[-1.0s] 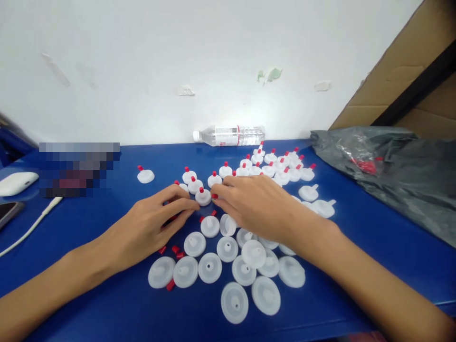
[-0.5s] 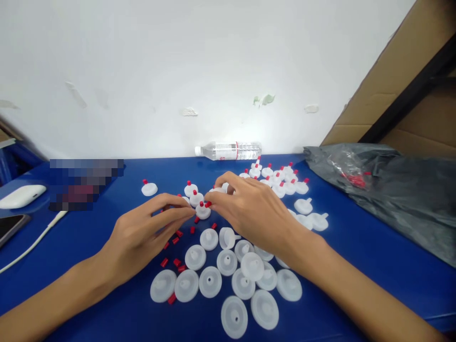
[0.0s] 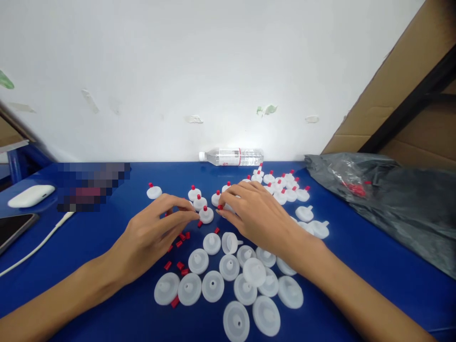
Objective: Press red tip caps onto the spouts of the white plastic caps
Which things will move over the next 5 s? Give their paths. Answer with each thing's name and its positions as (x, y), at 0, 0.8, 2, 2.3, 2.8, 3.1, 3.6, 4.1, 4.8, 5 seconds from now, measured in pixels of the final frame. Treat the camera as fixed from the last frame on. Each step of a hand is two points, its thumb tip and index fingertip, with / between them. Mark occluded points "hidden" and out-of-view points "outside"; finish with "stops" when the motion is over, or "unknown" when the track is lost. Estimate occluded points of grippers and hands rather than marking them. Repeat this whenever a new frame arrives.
white plastic cap with red tip: (227, 207) (233, 219) stops
left hand: (186, 218)/(200, 218) (187, 218)/(201, 218) (188, 217)/(200, 218) (187, 218)/(201, 218) (188, 218)/(202, 219) (187, 218)/(202, 219) (188, 219)/(203, 219) (188, 221)/(205, 222) (190, 224)/(206, 225) (191, 225)/(206, 225)
right hand: (221, 211)/(222, 208) (240, 196)/(242, 200) (236, 189)/(240, 187) (234, 189)/(239, 188) (233, 190)/(241, 194) (241, 183)/(242, 182) (240, 192)/(239, 190) (239, 192)/(244, 184) (241, 195)/(252, 194) (241, 194)/(252, 195)

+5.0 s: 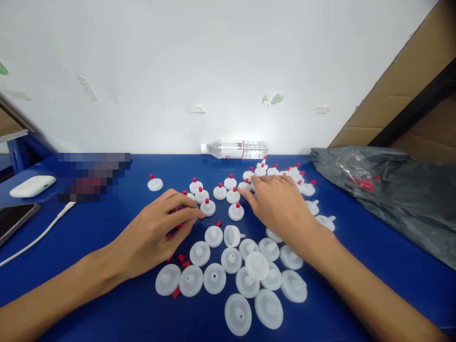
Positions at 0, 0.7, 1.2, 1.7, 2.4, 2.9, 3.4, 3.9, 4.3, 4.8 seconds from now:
white plastic spout cap: hidden (237, 185) (228, 188) (223, 193) (221, 203) (221, 212) hidden hidden hidden hidden
small red tip cap: hidden hidden hidden (217, 187) (212, 198) (211, 208) (211, 212) (209, 214) (207, 217) (207, 217)
left hand: (192, 217)/(208, 218) (192, 216)/(209, 211) (189, 211)/(208, 201) (189, 211)/(205, 203) (191, 213)/(204, 207) (192, 217)/(207, 211) (190, 216)/(207, 213) (188, 220)/(206, 221) (183, 223)/(206, 225) (186, 222)/(207, 225)
right hand: (244, 188)/(255, 189) (232, 179)/(226, 174) (222, 191)/(212, 167) (222, 194)/(214, 184) (215, 207)/(213, 199) (211, 217)/(213, 210) (212, 216)/(214, 213) (212, 214)/(212, 214) stops

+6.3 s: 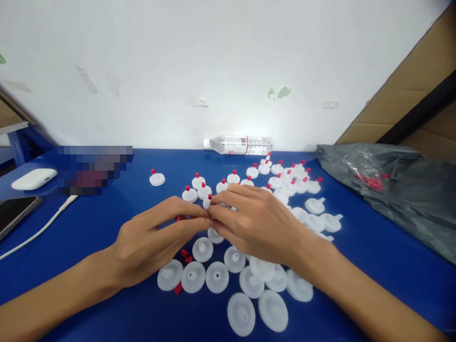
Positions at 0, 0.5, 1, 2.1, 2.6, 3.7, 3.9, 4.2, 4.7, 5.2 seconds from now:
small red tip cap: (211, 218) (212, 220) hidden hidden hidden hidden hidden (203, 207) stops
right hand: (213, 217)/(214, 218) (212, 220)/(216, 221) (213, 218)/(216, 222) (216, 220)/(217, 225) (216, 220)/(218, 224) (216, 220)/(216, 224) (216, 218)/(215, 221) (221, 212)/(198, 200) (218, 208)/(188, 190) (215, 209)/(193, 192)

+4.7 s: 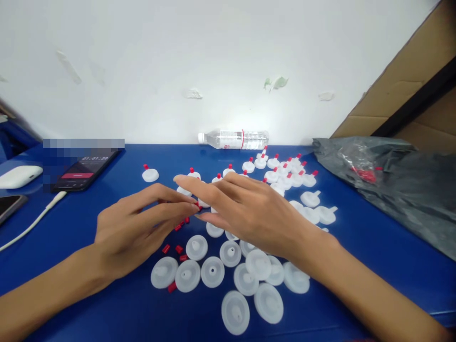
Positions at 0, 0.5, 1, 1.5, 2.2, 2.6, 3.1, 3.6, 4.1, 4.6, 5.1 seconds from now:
white plastic spout cap: (205, 202) (205, 202) hidden hidden (209, 203) (209, 201) (210, 202) (208, 203) (209, 203) (211, 204) (213, 214)
small red tip cap: (197, 205) (196, 204) (190, 204) (195, 205) (194, 202) (193, 203) (193, 203) (189, 201) (191, 205) hidden hidden
left hand: (178, 204)/(196, 214) (185, 207)/(192, 211) (186, 201)/(192, 205) (188, 202)/(193, 205) (188, 203)/(195, 202) (188, 204)/(194, 203) (189, 204)/(196, 202) (188, 203)/(193, 199) (189, 206)/(194, 204) (189, 207)/(197, 206) (187, 210)/(199, 212)
right hand: (212, 204)/(180, 186) (209, 205)/(185, 187) (208, 206)/(182, 190) (197, 213)/(185, 192) (198, 215)/(200, 196) (198, 213)/(204, 191) (199, 213)/(205, 190) (197, 215)/(205, 191) (197, 218)/(201, 188) (199, 218)/(203, 192) (198, 225)/(209, 208)

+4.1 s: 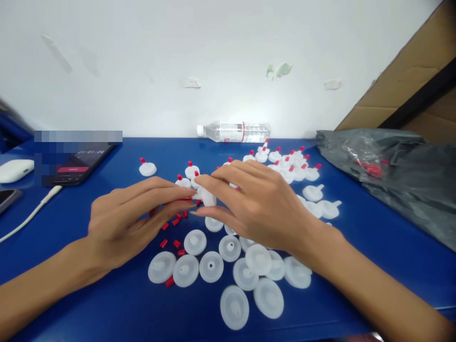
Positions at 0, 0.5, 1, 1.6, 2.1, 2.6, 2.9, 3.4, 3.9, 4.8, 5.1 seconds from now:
white plastic spout cap: (207, 197) (209, 198) (212, 208) (211, 205) (211, 204) (211, 208) (211, 209) (210, 212) (207, 201) (205, 202) (203, 193)
left hand: (186, 200)/(191, 198) (186, 201)/(194, 200) (184, 204)/(197, 206) (187, 205)/(197, 205) (190, 203)/(196, 201) (192, 204)/(199, 204) (192, 206)/(197, 204) (192, 213)/(203, 206) (187, 200)/(195, 195) (185, 199)/(185, 199) (184, 198)/(188, 195)
right hand: (194, 212)/(199, 182) (197, 212)/(201, 185) (195, 220)/(208, 202) (196, 217)/(204, 195) (196, 218)/(206, 195) (194, 219)/(210, 202) (195, 220)/(211, 204) (195, 225)/(214, 210) (194, 215)/(202, 188) (189, 217)/(191, 185) (205, 195)/(196, 184)

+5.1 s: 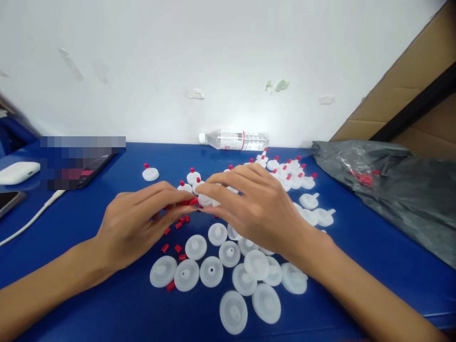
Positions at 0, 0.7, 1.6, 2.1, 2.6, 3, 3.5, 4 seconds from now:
white plastic spout cap: (207, 199) (230, 186) (221, 203) (221, 203) (221, 203) (221, 203) (221, 203) hidden
small red tip cap: (194, 201) (219, 186) (222, 196) (222, 196) (222, 196) (222, 196) (222, 196) hidden
white plastic spout cap: hidden hidden hidden hidden (278, 177) (277, 179) (250, 160) (206, 185)
right hand: (208, 201)/(200, 190) (222, 184)/(221, 184) (230, 209)/(232, 198) (245, 173)/(244, 176) (258, 179)/(264, 174) (265, 193)/(266, 186) (250, 162)/(237, 149) (203, 198)/(198, 197)

